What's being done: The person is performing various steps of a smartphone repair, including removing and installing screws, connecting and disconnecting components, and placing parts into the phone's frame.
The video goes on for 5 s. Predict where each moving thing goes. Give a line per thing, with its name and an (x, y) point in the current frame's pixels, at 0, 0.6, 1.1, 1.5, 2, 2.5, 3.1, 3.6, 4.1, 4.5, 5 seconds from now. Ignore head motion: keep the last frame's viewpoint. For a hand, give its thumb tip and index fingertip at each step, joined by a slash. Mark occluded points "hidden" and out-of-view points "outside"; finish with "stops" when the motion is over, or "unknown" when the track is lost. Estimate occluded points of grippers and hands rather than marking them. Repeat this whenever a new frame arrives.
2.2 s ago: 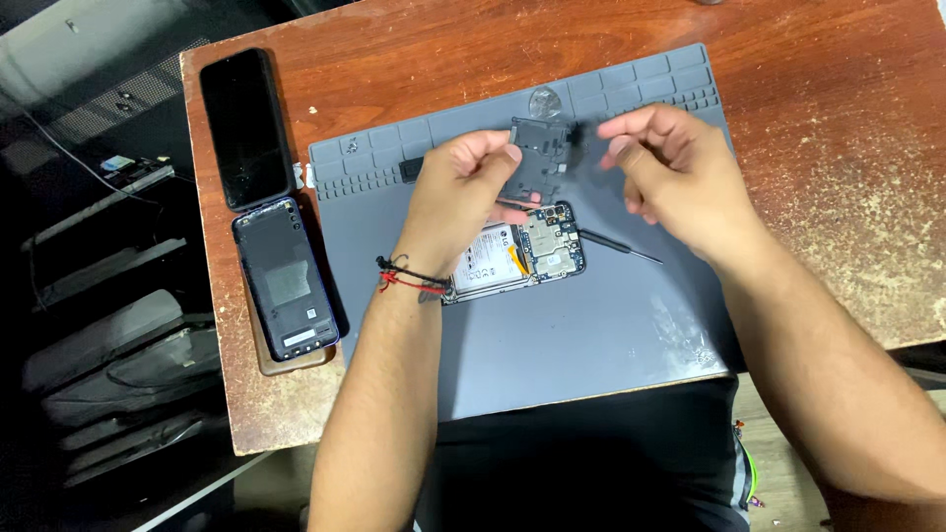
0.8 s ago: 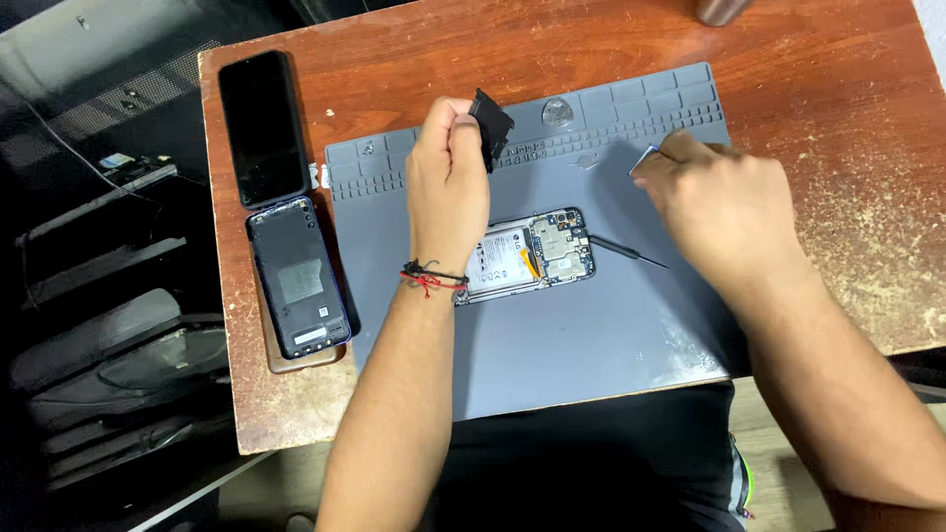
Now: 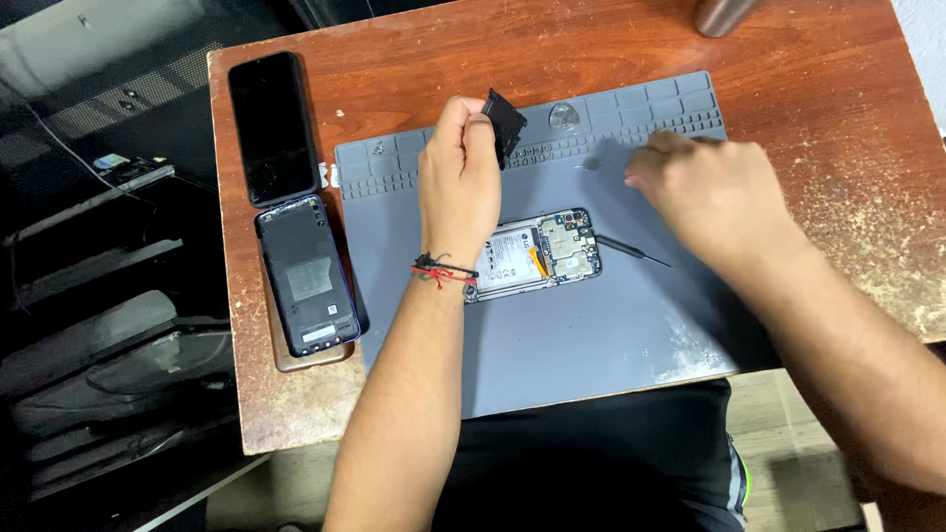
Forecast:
left hand: (474, 125)/(496, 135) (478, 113)/(490, 127) (477, 114)/(486, 129) (480, 114)/(488, 126) (481, 114)/(491, 126) (481, 115)/(491, 127) (483, 115)/(491, 130) (481, 114)/(491, 128) (477, 109)/(490, 127) (470, 108)/(482, 124) (469, 106)/(481, 122)
right hand: (644, 178)/(656, 183) (623, 149)/(632, 147) (618, 152)/(631, 162) (577, 144)/(581, 138) (568, 145)/(566, 142) (561, 193)/(547, 199) (578, 210)/(553, 208) (578, 203)/(538, 203) (578, 200)/(552, 208) (574, 200)/(557, 206) (590, 146)/(591, 140)

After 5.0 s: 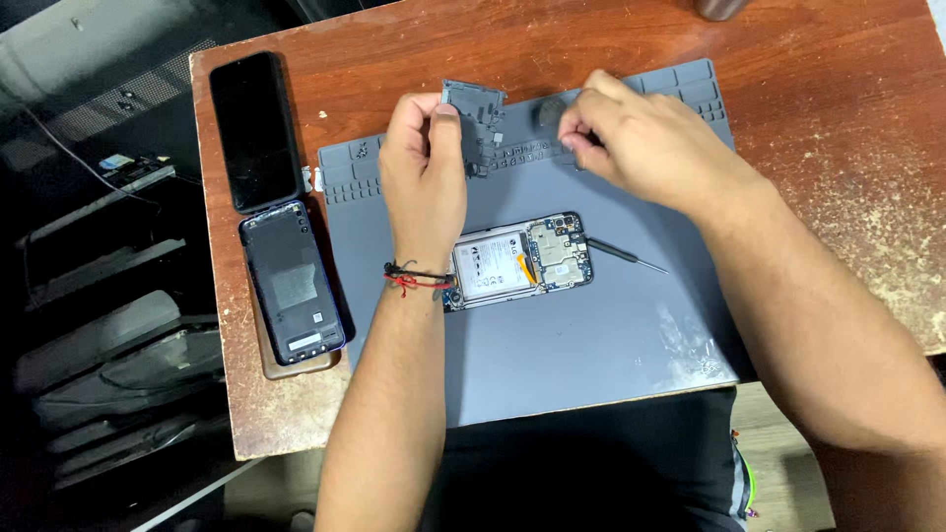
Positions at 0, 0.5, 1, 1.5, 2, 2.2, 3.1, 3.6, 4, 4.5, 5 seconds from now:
large black plastic motherboard cover: (475, 124) (475, 124) (468, 117) (366, 218) (387, 240) (392, 247) (391, 228) (389, 232) stops
narrow black speaker cover: hidden hidden hidden (442, 170) (442, 170) (442, 170) (442, 170) (442, 170) (443, 169) (387, 194) (374, 202)
left hand: (444, 110)/(458, 126) (444, 110)/(460, 125) (440, 103)/(459, 116) (356, 222)/(337, 191) (386, 281)/(371, 229) (392, 285)/(398, 232) (411, 245)/(373, 235) (433, 198)/(415, 174) (436, 182)/(428, 165) (387, 219)/(383, 184) (477, 307)/(447, 231)
right hand: (579, 145)/(580, 139) (556, 151)/(561, 146) (576, 132)/(576, 131) (581, 126)/(580, 126) (578, 127)/(582, 122) (578, 129)/(582, 124) (577, 129)/(579, 124) (577, 127)/(577, 123) (577, 127)/(577, 124) (605, 99)/(604, 93) (556, 124)/(565, 104)

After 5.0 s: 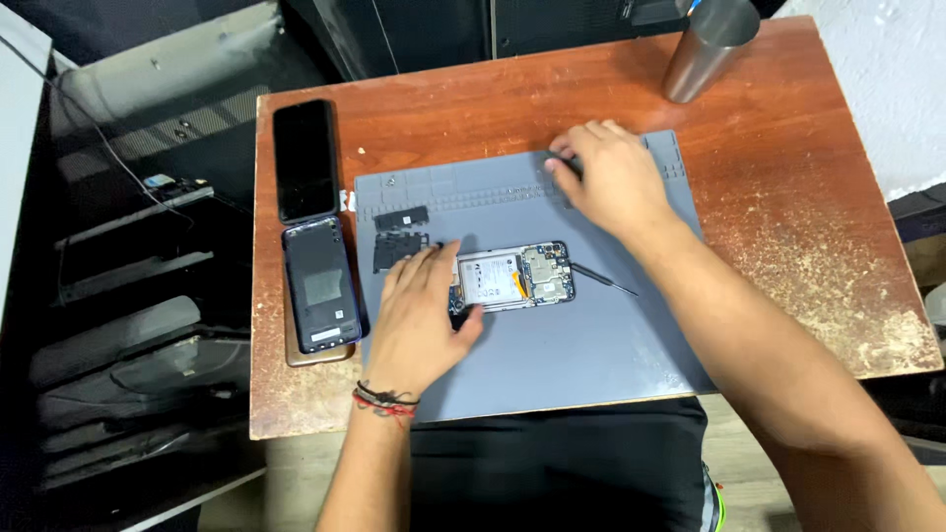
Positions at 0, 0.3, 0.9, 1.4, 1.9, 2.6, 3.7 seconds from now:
opened smartphone chassis: (508, 276) (507, 281) (532, 299) (540, 298) stops
white phone battery: (489, 279) (490, 288) (538, 311) (548, 309) (548, 310) (545, 308) (426, 315)
round metal pry tool: (550, 160) (560, 204) (585, 309) (581, 304) (578, 303) (576, 304) (536, 162)
left hand: (477, 311)/(457, 244) (491, 320)/(454, 266) (524, 381)/(514, 347) (538, 367)/(528, 357) (553, 375)/(525, 340) (555, 365)/(517, 312) (426, 355)/(415, 290)
right hand: (553, 167)/(561, 151) (537, 162)/(560, 139) (590, 310)/(588, 302) (587, 301)/(588, 308) (584, 301)/(589, 302) (579, 306)/(582, 300) (540, 157)/(539, 147)

